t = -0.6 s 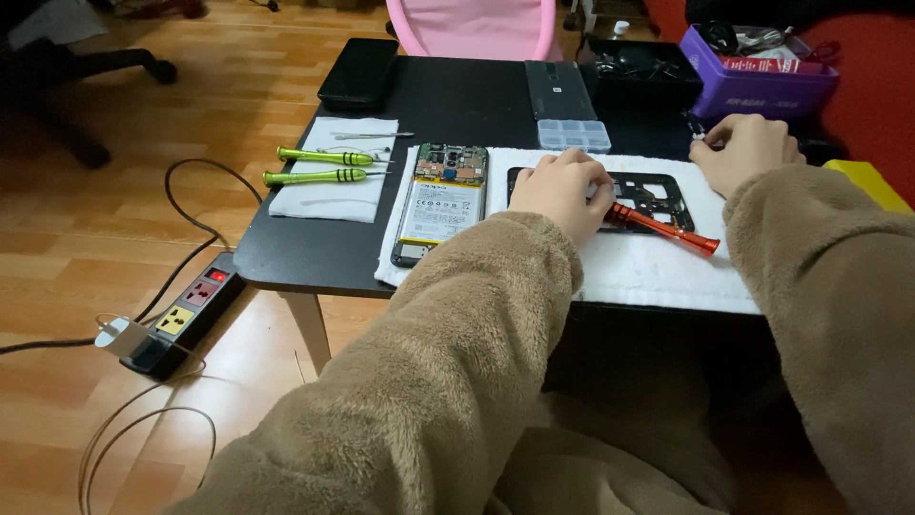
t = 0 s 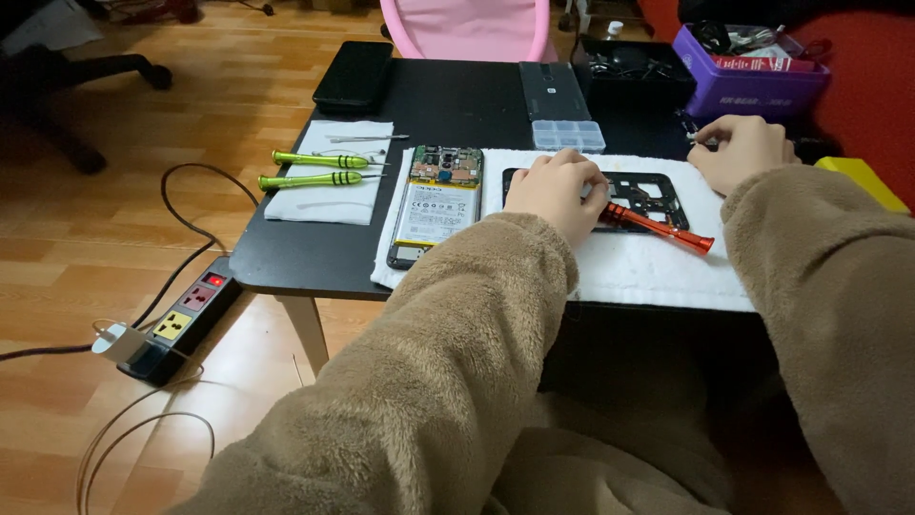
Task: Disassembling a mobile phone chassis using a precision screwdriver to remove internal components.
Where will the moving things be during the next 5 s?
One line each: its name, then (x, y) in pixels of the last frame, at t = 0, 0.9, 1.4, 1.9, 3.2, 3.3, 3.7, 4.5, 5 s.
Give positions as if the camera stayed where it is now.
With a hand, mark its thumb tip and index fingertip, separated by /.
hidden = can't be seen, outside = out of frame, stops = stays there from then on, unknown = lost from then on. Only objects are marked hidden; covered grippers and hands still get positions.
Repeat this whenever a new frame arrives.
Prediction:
red precision screwdriver: (646, 225) (646, 225) (645, 225) (645, 224) (645, 224) (646, 224) (645, 224) (659, 173) (735, 142)
left hand: (600, 185)/(602, 196) (600, 186)/(602, 195) (599, 188)/(602, 196) (601, 184)/(601, 193) (600, 187)/(602, 194) (600, 186)/(602, 195) (603, 187)/(605, 192) (604, 162)/(602, 165) (597, 192)/(597, 160)
right hand: (695, 153)/(693, 141) (699, 153)/(702, 151) (699, 154)/(700, 155) (704, 153)/(703, 154) (703, 149)/(702, 152) (704, 149)/(702, 150) (698, 133)/(703, 126) (683, 164)/(662, 150) (697, 147)/(700, 166)

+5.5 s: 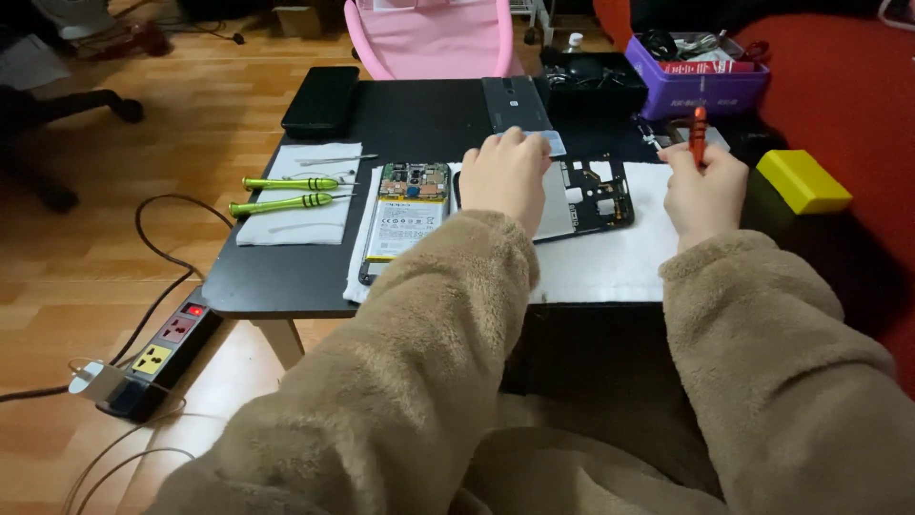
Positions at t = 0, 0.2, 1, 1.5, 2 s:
red precision screwdriver: (698, 140) (699, 141) (628, 162) (623, 166) (623, 168)
black phone midframe: (546, 202) (538, 185) (433, 120) (438, 119) (455, 111)
left hand: (542, 163)/(542, 156) (505, 148)/(512, 149) (411, 104)/(408, 92) (452, 159)/(455, 147) (434, 147)/(447, 141)
right hand: (673, 155)/(665, 154) (675, 155)/(668, 157) (620, 176)/(619, 162) (615, 180)/(614, 169) (612, 182)/(615, 171)

